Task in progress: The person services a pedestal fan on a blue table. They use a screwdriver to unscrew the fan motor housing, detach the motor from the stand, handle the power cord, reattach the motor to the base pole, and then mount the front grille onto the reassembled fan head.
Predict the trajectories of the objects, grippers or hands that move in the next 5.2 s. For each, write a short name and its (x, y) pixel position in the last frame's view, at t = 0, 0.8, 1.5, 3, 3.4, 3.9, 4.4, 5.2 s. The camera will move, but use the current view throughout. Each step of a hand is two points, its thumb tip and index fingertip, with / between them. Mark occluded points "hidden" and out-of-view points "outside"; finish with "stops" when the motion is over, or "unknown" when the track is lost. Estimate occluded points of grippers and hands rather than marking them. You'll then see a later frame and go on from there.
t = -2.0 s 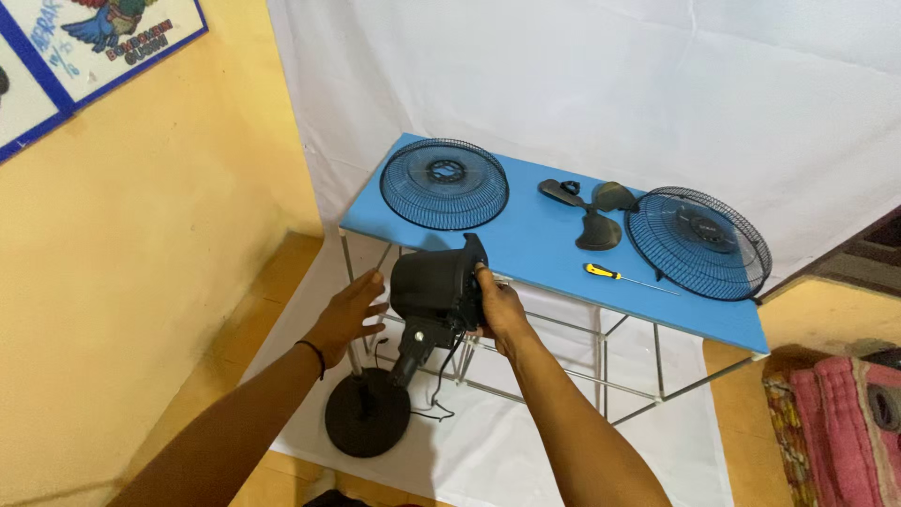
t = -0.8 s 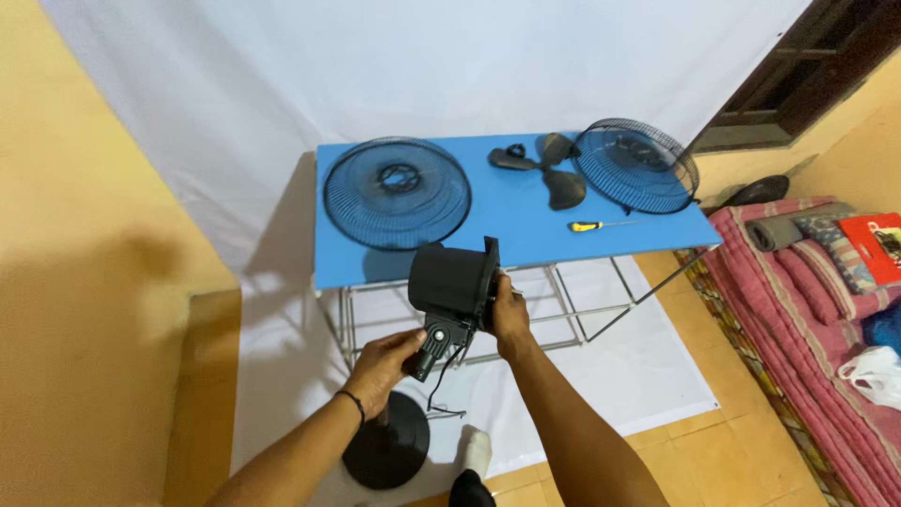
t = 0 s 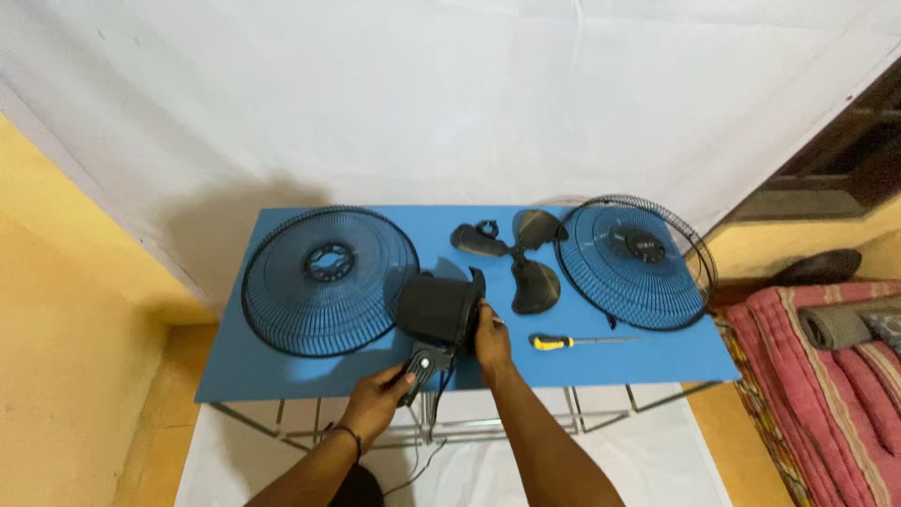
black fan motor housing: (438, 308) (447, 305) (423, 384) stops
fan stand pole with round black base: (358, 489) (358, 489) (358, 489) outside outside outside outside outside
left hand: (428, 363)/(423, 353) (434, 352)/(428, 340) outside/(276, 492) outside outside outside outside outside
right hand: (482, 276)/(462, 303) (489, 289)/(467, 312) (379, 494)/(388, 468) outside outside/(313, 495) outside/(311, 485) outside outside/(321, 498)

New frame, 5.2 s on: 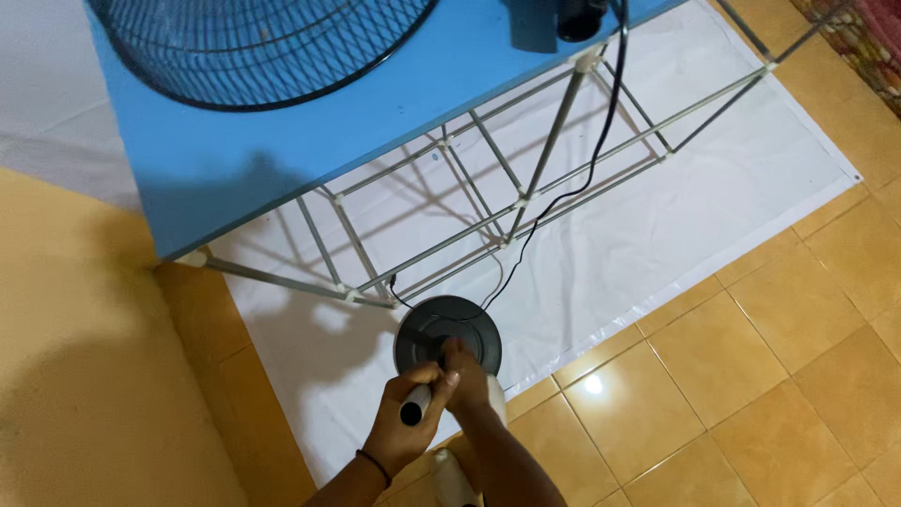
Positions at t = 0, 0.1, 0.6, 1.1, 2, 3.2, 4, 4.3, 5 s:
black fan motor housing: (580, 17) (580, 17) (580, 17) (580, 17) (580, 17) (580, 17) (580, 17) (580, 17) outside
fan stand pole with round black base: (441, 359) (440, 358) (438, 362) (437, 360) (451, 350) (446, 351) (440, 334) stops
left hand: (455, 375)/(440, 397) (455, 374)/(440, 396) (449, 409)/(442, 419) (454, 380)/(433, 401) (481, 369)/(452, 386) (473, 385)/(458, 366) (286, 216)/(333, 226) (347, 49)/(376, 74) outside
right hand: (420, 356)/(435, 337) (410, 361)/(409, 342) (405, 393)/(409, 341) (424, 383)/(436, 349) (423, 369)/(422, 352) (412, 388)/(423, 302) (488, 194)/(479, 158) (567, 16)/outside outside

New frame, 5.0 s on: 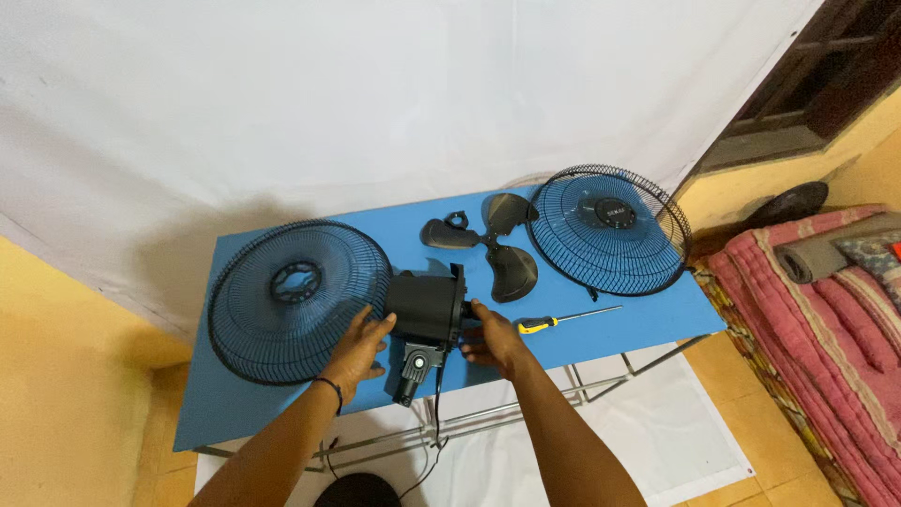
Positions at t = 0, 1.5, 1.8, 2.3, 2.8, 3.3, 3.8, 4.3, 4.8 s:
black fan motor housing: (425, 307) (327, 465) outside outside outside outside outside outside outside
left hand: (401, 307)/(371, 298) (279, 453)/(316, 437) outside/(266, 495) outside/(212, 484) outside outside/(208, 496) outside/(213, 498) outside/(208, 506) outside/(219, 502)
right hand: (466, 288)/(460, 303) (363, 423)/(377, 434) (316, 484)/(333, 489) outside/(287, 505) outside outside outside outside outside

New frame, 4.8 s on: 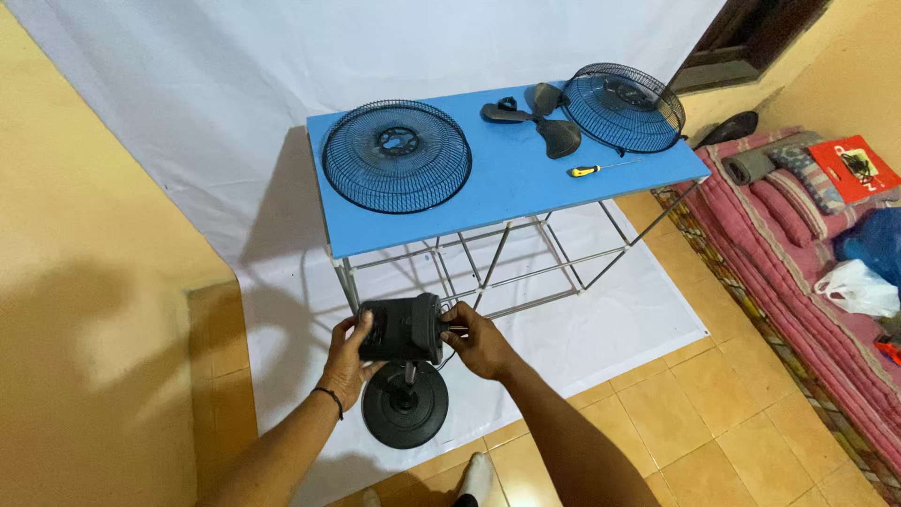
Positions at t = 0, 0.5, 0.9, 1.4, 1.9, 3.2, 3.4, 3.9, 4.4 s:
yellow and black screwdriver: (597, 169) (597, 169) (597, 169) (597, 169) (597, 169) (592, 203) (575, 231) (517, 320) (466, 416)
left hand: (372, 299)/(364, 304) (385, 302)/(365, 302) (396, 307)/(359, 283) (467, 299)/(453, 260) (546, 231)/(538, 217) (580, 216)/(585, 212) (568, 246)/(571, 240) (522, 365)/(520, 340) (434, 383)/(425, 370)
right hand: (431, 328)/(434, 316) (432, 323)/(432, 309) (435, 323)/(435, 307) (473, 277)/(471, 273) (566, 202)/(560, 194) (576, 197)/(560, 205) (559, 227)/(545, 231) (504, 323)/(496, 324) (455, 415)/(458, 417)

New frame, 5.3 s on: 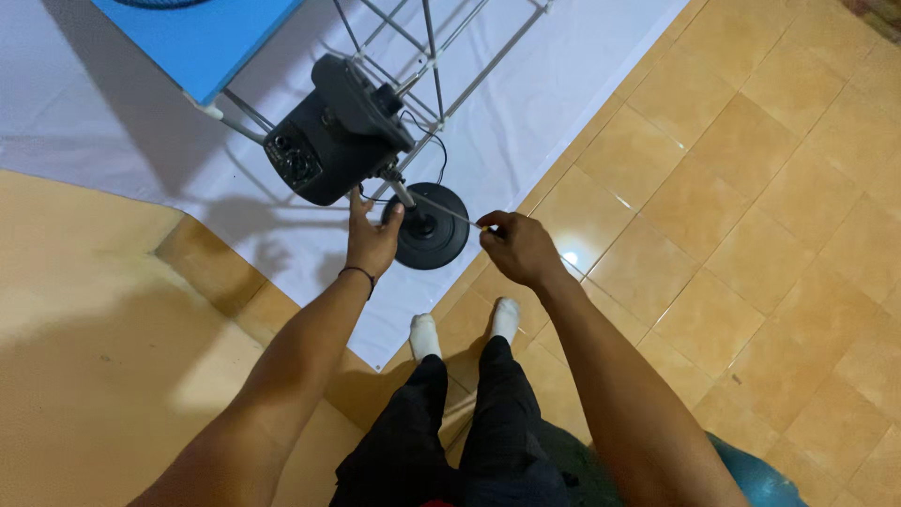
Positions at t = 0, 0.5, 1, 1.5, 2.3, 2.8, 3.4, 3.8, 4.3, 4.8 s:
left hand: (409, 195)/(351, 167) (409, 181)/(378, 164) (400, 175)/(411, 190) (398, 179)/(409, 191) (397, 178)/(405, 186) (402, 176)/(387, 174) (405, 179)/(391, 189) stops
right hand: (477, 233)/(476, 221) (483, 243)/(483, 229) (478, 245)/(477, 231) (480, 234)/(491, 234) (465, 241)/(481, 241) (467, 238)/(484, 241) (471, 233)/(483, 239) (469, 232)/(481, 241) (460, 242)/(480, 238) (467, 242)/(480, 242)

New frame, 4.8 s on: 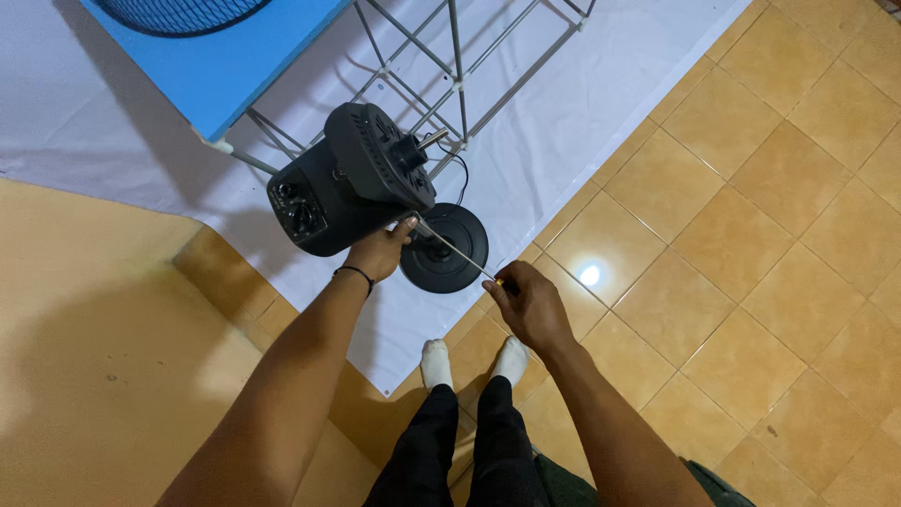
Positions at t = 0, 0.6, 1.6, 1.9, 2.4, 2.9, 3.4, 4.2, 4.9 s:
yellow and black screwdriver: (487, 275) (480, 272) (481, 276) (477, 277) (475, 273) (474, 268) (476, 274) (513, 268) (521, 197)
left hand: (420, 215)/(411, 219) (420, 214)/(409, 226) (419, 213)/(410, 217) (418, 216)/(406, 226) (418, 214)/(406, 216) (416, 217)/(411, 219) (414, 211)/(413, 230) (435, 231)/(424, 219) (432, 201)/(390, 181)
right hand: (486, 281)/(500, 280) (480, 275)/(480, 279) (479, 277)/(481, 277) (476, 273)/(472, 282) (481, 284)/(478, 273) (491, 292)/(483, 267) (478, 275)/(470, 276) (521, 275)/(512, 281) (526, 205)/(525, 217)

